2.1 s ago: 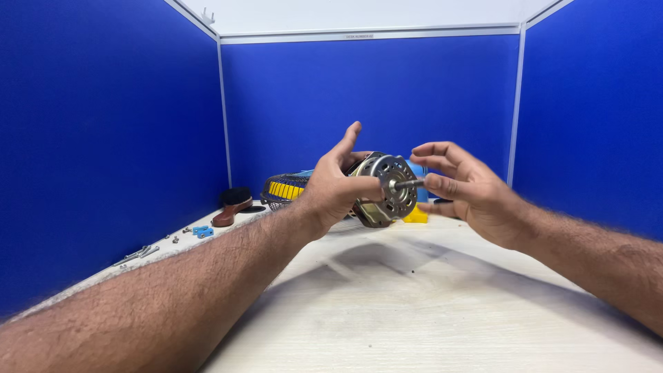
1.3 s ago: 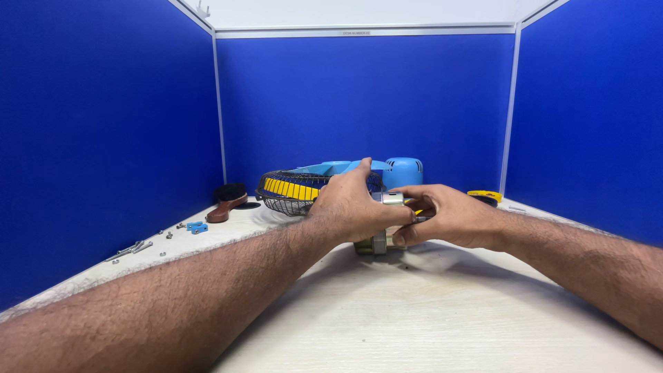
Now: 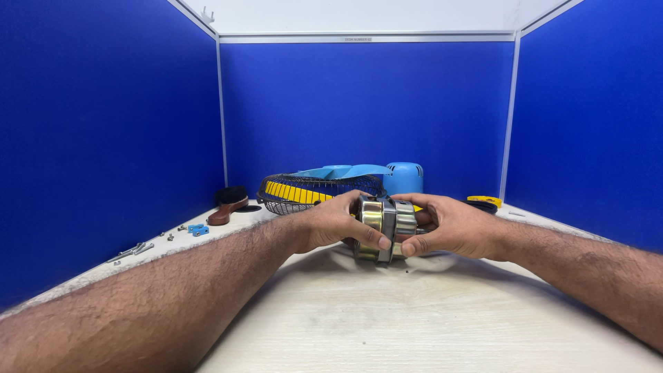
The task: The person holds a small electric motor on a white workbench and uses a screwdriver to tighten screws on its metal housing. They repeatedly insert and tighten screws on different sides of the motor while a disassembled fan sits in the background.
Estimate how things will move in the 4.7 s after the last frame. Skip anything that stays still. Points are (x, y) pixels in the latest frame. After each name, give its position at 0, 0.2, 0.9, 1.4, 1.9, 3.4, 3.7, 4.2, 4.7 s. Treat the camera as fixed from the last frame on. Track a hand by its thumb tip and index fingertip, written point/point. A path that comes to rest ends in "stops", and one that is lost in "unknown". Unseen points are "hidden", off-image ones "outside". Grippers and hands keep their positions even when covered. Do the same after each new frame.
long silver bolt: (516, 213) (516, 213) (516, 213) (516, 213) (516, 213) (430, 184) (403, 205) stops
left hand: (388, 245)/(377, 207) (390, 245)/(378, 201) (395, 223)/(385, 195) (415, 236)/(398, 198) (402, 231)/(389, 201) (404, 226)/(387, 197) stops
right hand: (394, 244)/(389, 205) (393, 245)/(390, 202) (466, 158)/(454, 177) (530, 193)/(530, 194) (531, 216)/(534, 205) (444, 183)/(442, 178) (413, 203)/(410, 203) (411, 202)/(409, 205) (407, 203)/(400, 208)

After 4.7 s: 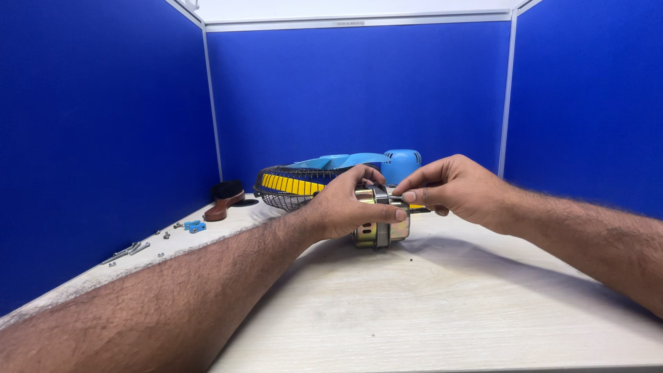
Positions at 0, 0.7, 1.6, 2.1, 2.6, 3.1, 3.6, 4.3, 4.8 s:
small metal nut: (161, 255) (161, 255) (161, 255) (224, 236) (295, 215) (373, 192) stops
left hand: (403, 215)/(381, 183) (405, 216)/(381, 181) (159, 232)/(155, 231) (161, 252)/(158, 250) (337, 179)/(331, 190) (364, 191)/(368, 199) (361, 195)/(364, 201) (365, 192)/(366, 195) (362, 197)/(358, 198)
right hand: (403, 191)/(396, 196) (395, 197)/(398, 202) (386, 201)/(391, 205) (383, 205)/(388, 208) (385, 203)/(393, 204) (384, 205)/(402, 205) (383, 203)/(396, 206) stops

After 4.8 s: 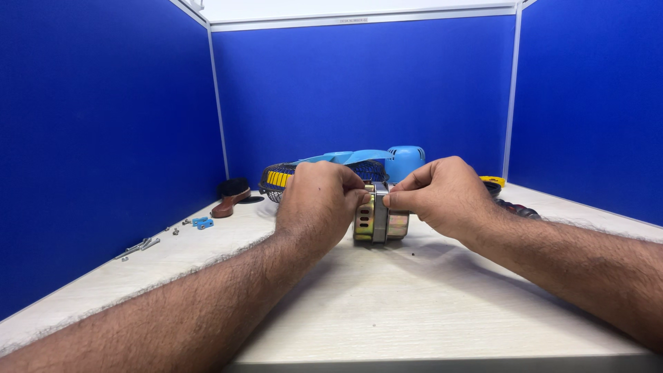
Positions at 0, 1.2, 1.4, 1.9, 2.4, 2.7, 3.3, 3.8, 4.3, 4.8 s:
left hand: (363, 195)/(360, 195) (356, 206)/(362, 188) (360, 206)/(361, 197) (361, 200)/(365, 189) (356, 210)/(362, 197) (358, 210)/(363, 201) (359, 208)/(365, 197) (361, 203)/(366, 194) (362, 195)/(365, 194) (364, 197)/(363, 196)
right hand: (386, 200)/(398, 206) (386, 199)/(398, 205) (385, 200)/(398, 205) (385, 199)/(398, 204) (385, 200)/(398, 205) (385, 200)/(398, 205) (386, 199)/(398, 204) (386, 199)/(399, 204) (384, 199)/(398, 204) (440, 170)/(455, 172)

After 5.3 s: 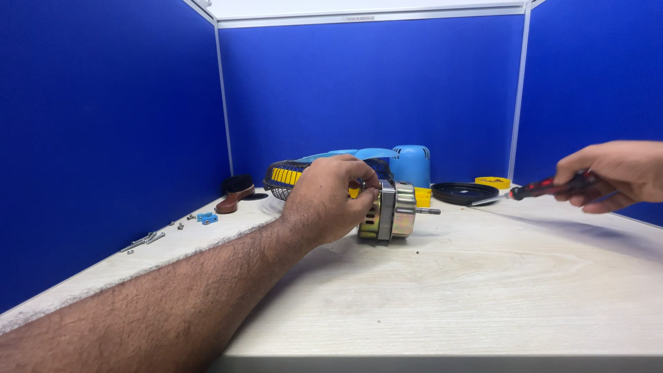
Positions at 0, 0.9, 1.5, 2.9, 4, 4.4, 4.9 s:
red and black screwdriver: (537, 190) (487, 180) (475, 183) (475, 189) (474, 185) stops
right hand: (561, 179)/(568, 190) (537, 160)/(517, 180) (514, 164)/(494, 174) (520, 178)/(503, 180) (529, 176)/(508, 175) (527, 171)/(507, 175) (527, 172)/(503, 171)

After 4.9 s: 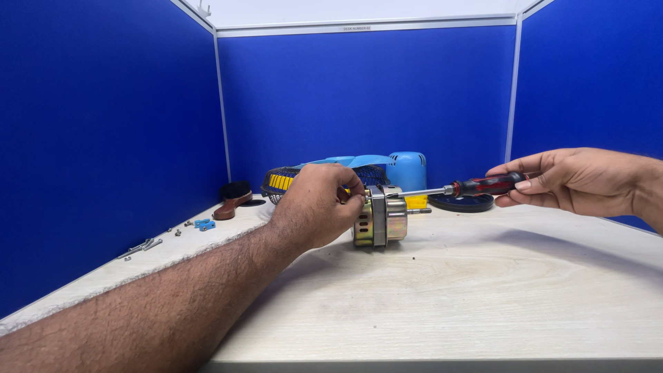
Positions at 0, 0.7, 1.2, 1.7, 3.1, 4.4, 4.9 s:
right hand: (523, 178)/(500, 177) (519, 165)/(507, 193) (508, 170)/(506, 202) (501, 164)/(488, 180) (507, 163)/(489, 182) (501, 165)/(489, 174) (507, 180)/(497, 173)

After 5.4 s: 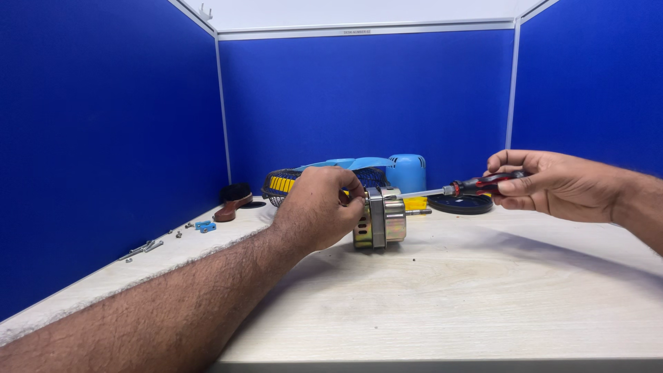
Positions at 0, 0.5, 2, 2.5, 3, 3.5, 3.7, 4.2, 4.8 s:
right hand: (505, 175)/(493, 175) (504, 183)/(497, 175) (503, 168)/(489, 185) (496, 178)/(490, 190) (499, 169)/(491, 188) (499, 167)/(490, 187) (495, 191)/(488, 187) (498, 193)/(491, 184) (498, 169)/(490, 181)

